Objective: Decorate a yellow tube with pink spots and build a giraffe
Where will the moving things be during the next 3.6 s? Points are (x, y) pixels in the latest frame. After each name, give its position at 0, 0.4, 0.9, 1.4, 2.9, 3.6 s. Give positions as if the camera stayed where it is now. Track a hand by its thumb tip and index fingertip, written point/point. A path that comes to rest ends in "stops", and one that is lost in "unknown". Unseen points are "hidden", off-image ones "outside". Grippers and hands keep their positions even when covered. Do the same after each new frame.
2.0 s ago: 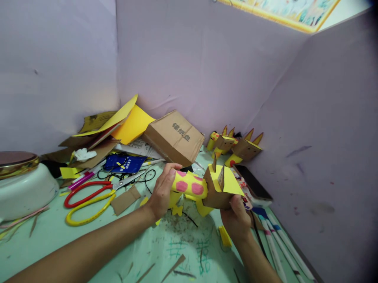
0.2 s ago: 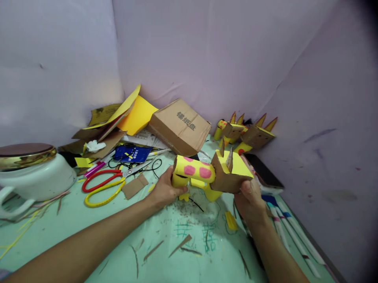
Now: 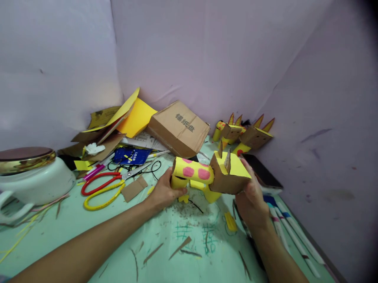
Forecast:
yellow pink-spotted cardboard giraffe: (209, 176) (206, 176) (204, 174) (202, 174) hidden (187, 168)
left hand: (188, 190)/(183, 174) (190, 192)/(183, 174) (190, 200)/(187, 175) (186, 201)/(188, 180) unknown

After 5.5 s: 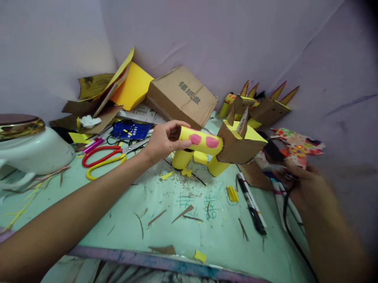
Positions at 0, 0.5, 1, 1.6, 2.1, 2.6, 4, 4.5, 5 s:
floral-patterned hot glue gun: hidden (290, 186) (254, 180) (223, 175) (219, 173) (221, 175) (253, 155) hidden hidden
left hand: (194, 144)/(190, 129) (197, 143)/(189, 129) (197, 142)/(189, 129) (200, 144)/(190, 131) (199, 143)/(190, 131) (197, 141)/(190, 131) (192, 142)/(187, 129) (190, 149)/(187, 129) (191, 166)/(188, 152)

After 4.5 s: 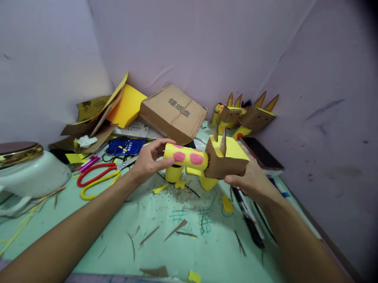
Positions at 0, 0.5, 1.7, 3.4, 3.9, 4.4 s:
yellow pink-spotted cardboard giraffe: (203, 162) (202, 160) (201, 162) (200, 163) (200, 166) (180, 166)
left hand: (177, 163)/(175, 144) (182, 179)/(179, 165) (168, 146)/(177, 141) (170, 185)/(180, 157) (180, 186)/(177, 155) unknown
right hand: (222, 177)/(224, 142) (215, 173)/(217, 148) (216, 172)/(219, 153) (248, 172)/(234, 141) unknown

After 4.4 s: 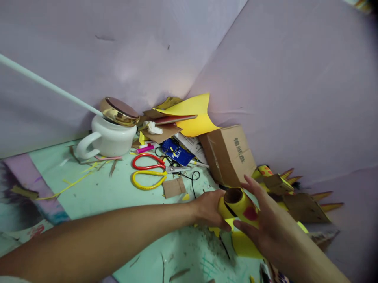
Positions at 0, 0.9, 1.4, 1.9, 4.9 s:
yellow pink-spotted cardboard giraffe: (248, 219) (247, 219) (254, 225) (243, 218) (216, 201)
right hand: (239, 211)/(243, 175) (243, 210)/(237, 184) (244, 221)/(253, 184) outside unknown

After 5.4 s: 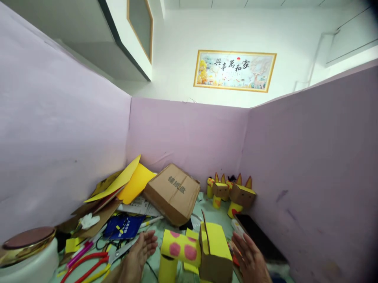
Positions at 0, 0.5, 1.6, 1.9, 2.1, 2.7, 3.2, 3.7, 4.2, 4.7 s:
yellow pink-spotted cardboard giraffe: (196, 253) (196, 253) (232, 258) (234, 252) (224, 247) (227, 245) (226, 250) (240, 258) (228, 254) (226, 259)
left hand: (146, 236)/(153, 240) (151, 240)/(157, 242) outside/(168, 244) outside/(174, 242) outside/(180, 248) outside/(183, 266) outside/(183, 264) outside/(182, 267) outside/(181, 263) outside/(182, 263)

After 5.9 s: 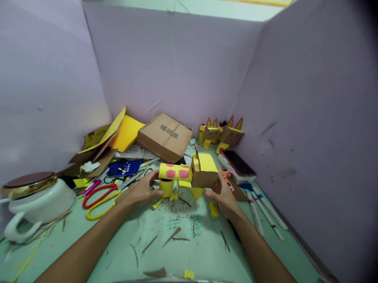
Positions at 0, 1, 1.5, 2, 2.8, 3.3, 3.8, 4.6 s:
yellow pink-spotted cardboard giraffe: (188, 176) (198, 140) (180, 157) (182, 169) (195, 166) (196, 167) stops
floral-patterned hot glue gun: (226, 178) hidden hidden hidden hidden (221, 175) (228, 175) (224, 214)
left hand: (165, 193)/(166, 172) (174, 161)/(174, 150) (166, 195)/(166, 171) (180, 200)/(177, 184) (198, 194)/(191, 181) (199, 193)/(193, 181) (198, 193)/(192, 182) (199, 195)/(193, 186)
right hand: (207, 190)/(208, 166) (208, 158)/(208, 149) unknown

